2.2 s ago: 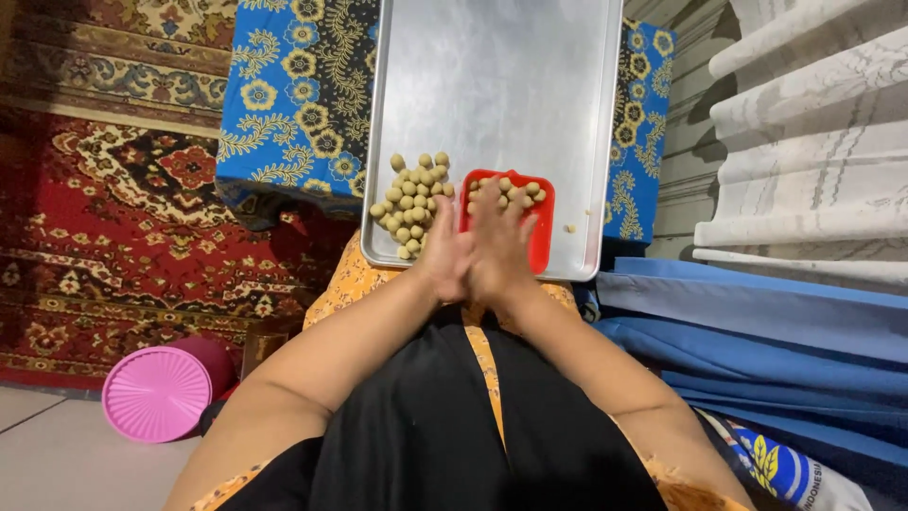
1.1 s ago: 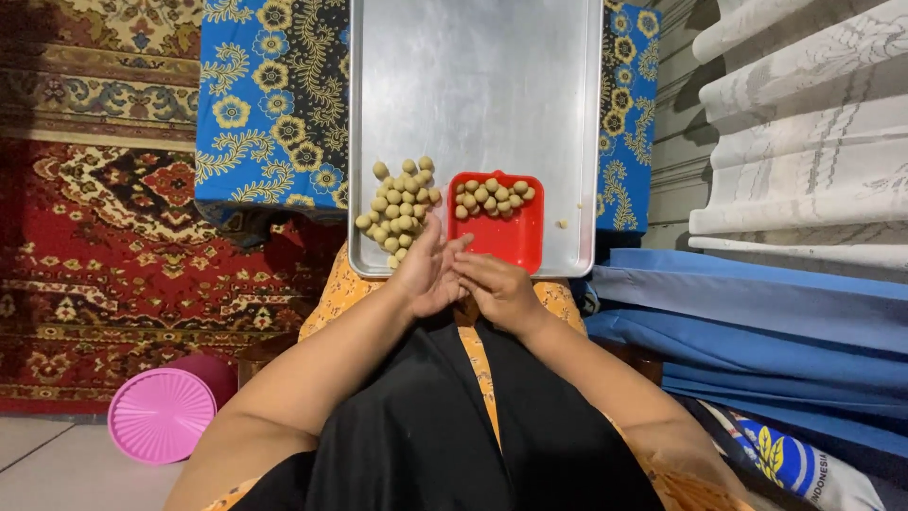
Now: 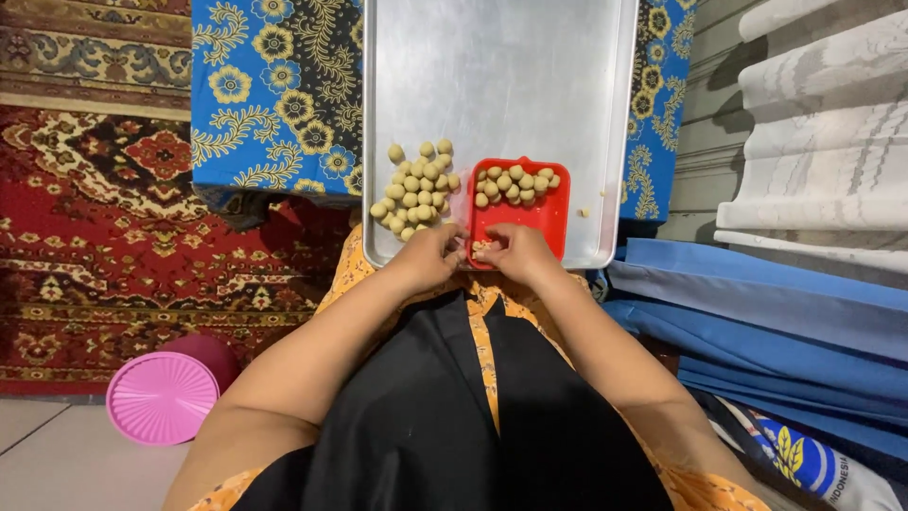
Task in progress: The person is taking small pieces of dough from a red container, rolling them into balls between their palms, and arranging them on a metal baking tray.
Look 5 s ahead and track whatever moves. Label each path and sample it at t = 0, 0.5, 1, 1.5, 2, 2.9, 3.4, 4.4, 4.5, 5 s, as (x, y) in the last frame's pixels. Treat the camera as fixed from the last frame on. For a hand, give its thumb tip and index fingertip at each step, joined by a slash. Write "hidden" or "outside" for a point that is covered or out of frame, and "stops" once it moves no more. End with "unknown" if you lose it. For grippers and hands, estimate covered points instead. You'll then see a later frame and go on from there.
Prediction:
tan lump of dough: (484, 250) (488, 246) (492, 243) (490, 245) (489, 243) (501, 241) (491, 234) stops
right hand: (487, 254)/(489, 235) (477, 252)/(474, 239) (508, 249)/(497, 229) (499, 249)/(492, 231) (502, 252)/(495, 233) (496, 259)/(505, 238) (493, 248)/(494, 230) (492, 243)/(486, 233) (497, 246)/(496, 235) (486, 248)/(488, 234)

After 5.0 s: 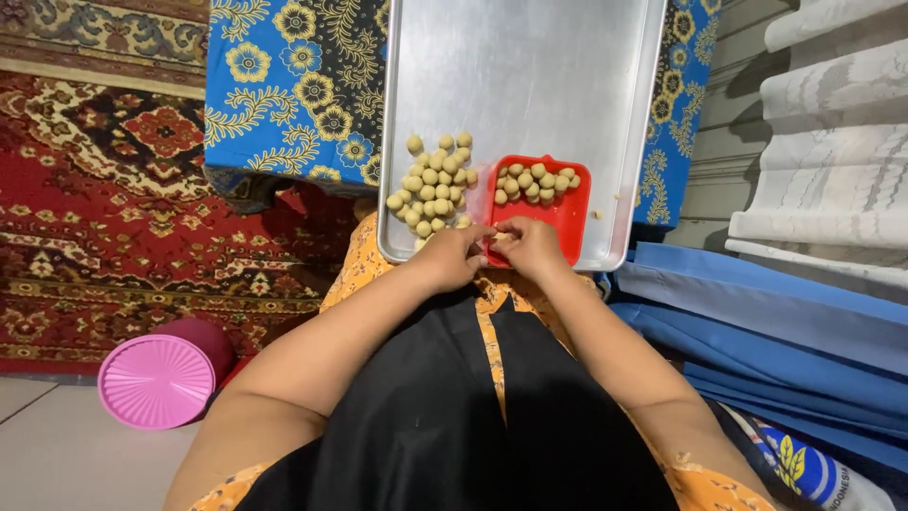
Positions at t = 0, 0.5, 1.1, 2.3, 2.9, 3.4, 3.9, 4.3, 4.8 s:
tan lump of dough: (502, 236) (511, 234) (522, 232) (476, 224) hidden hidden hidden hidden hidden
left hand: (483, 263)/(490, 233) (486, 263)/(491, 233) (496, 224)/(488, 204) (438, 163)/(512, 177) (496, 177)/(499, 167) (409, 171)/(458, 161) (395, 156)/(438, 135) (401, 177)/(440, 152) (379, 155)/(450, 155)
right hand: (497, 246)/(499, 232) (493, 251)/(492, 234) (529, 232)/(521, 217) (520, 245)/(517, 237) (483, 200)/(536, 137) (390, 304)/(407, 184) (404, 185)/(437, 114) (392, 228)/(432, 146) (390, 233)/(432, 149)

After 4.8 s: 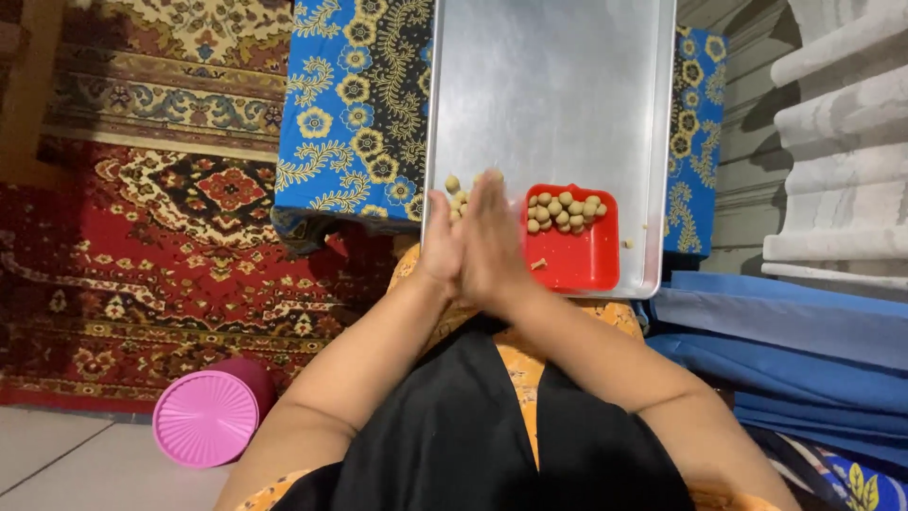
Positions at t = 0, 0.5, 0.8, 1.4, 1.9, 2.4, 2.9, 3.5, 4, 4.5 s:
left hand: (428, 191)/(490, 189) (447, 186)/(507, 178) (458, 197)/(511, 195) (433, 200)/(508, 203) (446, 194)/(521, 203) (450, 222)/(485, 190) (437, 190)/(522, 202) (444, 273)/(488, 208) (446, 201)/(528, 200) (465, 206)/(524, 201)
right hand: (440, 259)/(477, 183) (441, 238)/(494, 168) (461, 238)/(508, 160) (461, 255)/(490, 189) (463, 250)/(503, 164) (447, 265)/(483, 191) (477, 250)/(501, 190) (452, 264)/(499, 191) (466, 244)/(518, 170) (455, 247)/(508, 178)

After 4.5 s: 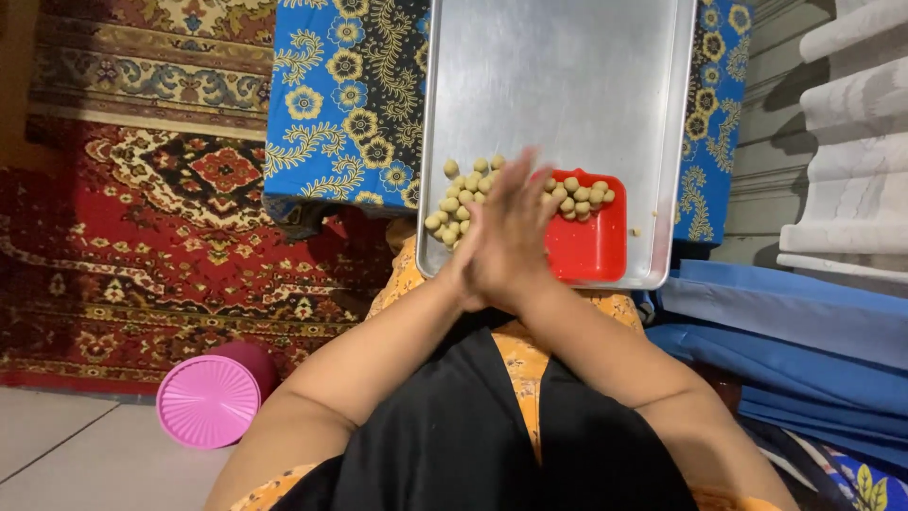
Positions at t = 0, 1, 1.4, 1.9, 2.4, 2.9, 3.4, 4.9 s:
left hand: (462, 195)/(526, 190) (464, 193)/(545, 197) (450, 194)/(536, 205) (445, 184)/(500, 179) (447, 195)/(520, 192) (460, 201)/(534, 190) (466, 206)/(510, 180) (452, 288)/(479, 198)
right hand: (453, 238)/(509, 166) (473, 232)/(532, 162) (471, 236)/(521, 170) (454, 299)/(476, 198) (463, 271)/(507, 191) (486, 216)/(546, 150) (457, 283)/(500, 190) (460, 281)/(490, 189)

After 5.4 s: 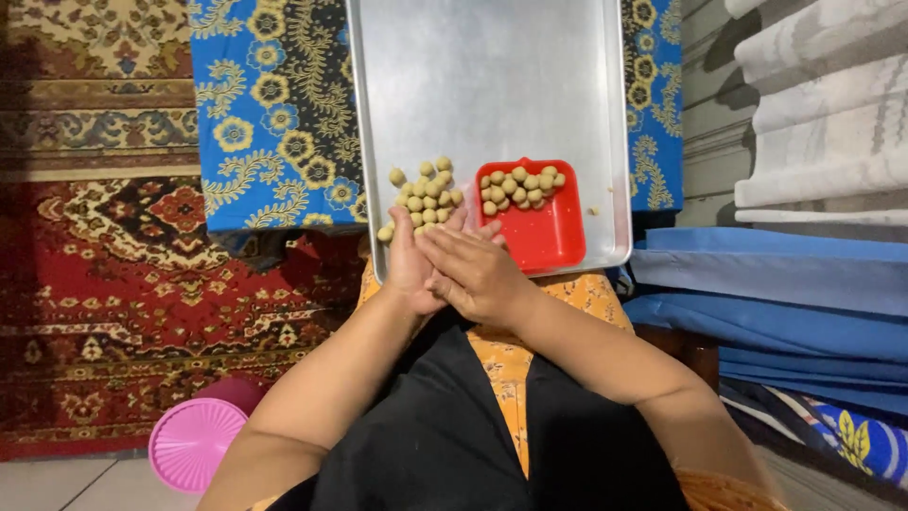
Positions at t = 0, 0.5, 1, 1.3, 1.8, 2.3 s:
left hand: (387, 210)/(466, 204) (446, 210)/(467, 218) (479, 253)/(486, 240) (482, 262)/(483, 254) stops
right hand: (425, 291)/(416, 241) (517, 240)/(516, 226) (494, 265)/(493, 247) (511, 260)/(506, 246) (603, 205)/(604, 197) (582, 213)/(585, 206)

